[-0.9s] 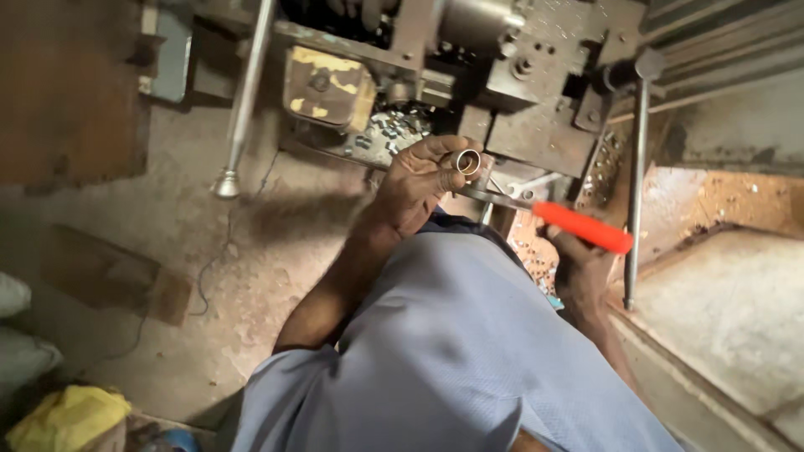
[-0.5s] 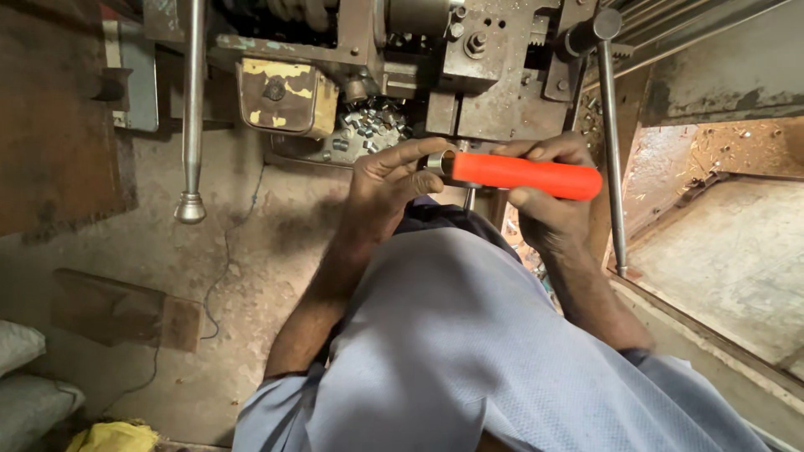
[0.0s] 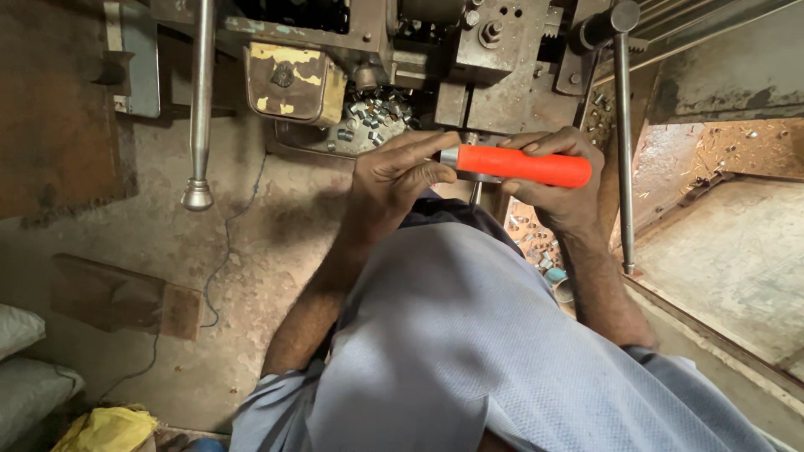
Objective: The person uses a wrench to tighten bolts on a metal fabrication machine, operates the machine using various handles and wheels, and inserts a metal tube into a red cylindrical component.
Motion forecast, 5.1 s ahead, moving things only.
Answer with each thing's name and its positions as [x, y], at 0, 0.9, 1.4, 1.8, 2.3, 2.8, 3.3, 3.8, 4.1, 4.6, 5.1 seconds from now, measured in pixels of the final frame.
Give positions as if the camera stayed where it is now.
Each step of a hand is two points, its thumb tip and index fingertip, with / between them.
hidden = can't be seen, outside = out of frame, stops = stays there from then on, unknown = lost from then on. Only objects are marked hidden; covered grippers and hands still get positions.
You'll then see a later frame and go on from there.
red cylindrical handle: [524, 166] [524, 161] [531, 158] [514, 165] [513, 170] [519, 171] [520, 172] [491, 196] [489, 199] [481, 216] [479, 219]
short metal tube ring: [448, 157] [456, 156] [442, 150] [447, 156] [444, 156] [450, 169] [446, 171] [431, 198] [432, 207] [443, 214] [442, 216]
left hand: [448, 171]/[453, 139] [463, 184]/[461, 138] [447, 169]/[451, 128] [456, 172]/[432, 99] [448, 169]/[448, 137] [452, 183]/[456, 157] [453, 188]/[457, 169] [440, 214]/[445, 183] [442, 225]/[444, 198] [453, 230]/[451, 202] [452, 232]/[452, 207]
right hand: [508, 186]/[534, 153] [510, 181]/[530, 151] [525, 173]/[542, 145] [501, 179]/[524, 154] [501, 191]/[522, 159] [505, 191]/[527, 165] [503, 190]/[521, 162] [507, 205]/[497, 188] [494, 217]/[481, 188] [482, 227]/[465, 198] [481, 229]/[469, 203]

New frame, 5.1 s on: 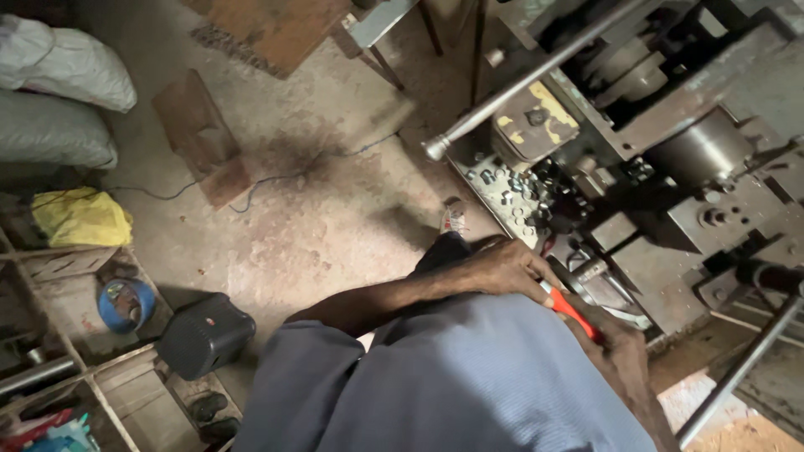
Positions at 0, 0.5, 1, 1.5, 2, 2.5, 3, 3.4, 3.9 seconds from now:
red cylindrical handle: [572, 314] [579, 310] [566, 310] [619, 292] [640, 288] [622, 291] [683, 318] [647, 352] [606, 314]
short metal tube ring: [545, 288] [551, 280] [539, 281] [604, 262] [608, 262] [608, 270] [594, 262] [591, 254] [507, 231]
left hand: [547, 307]/[556, 287] [554, 297]/[562, 282] [542, 299]/[551, 283] [600, 283]/[623, 238] [612, 285]/[630, 254] [616, 296]/[624, 269] [584, 284]/[611, 261] [579, 269]/[602, 243] [523, 224]/[521, 223]
right hand: [568, 323]/[572, 295] [569, 317]/[578, 294] [558, 318]/[565, 293] [607, 293]/[627, 273] [622, 298]/[656, 284] [620, 304]/[641, 290] [666, 323]/[671, 302] [662, 347]/[655, 340] [615, 304]/[610, 308]

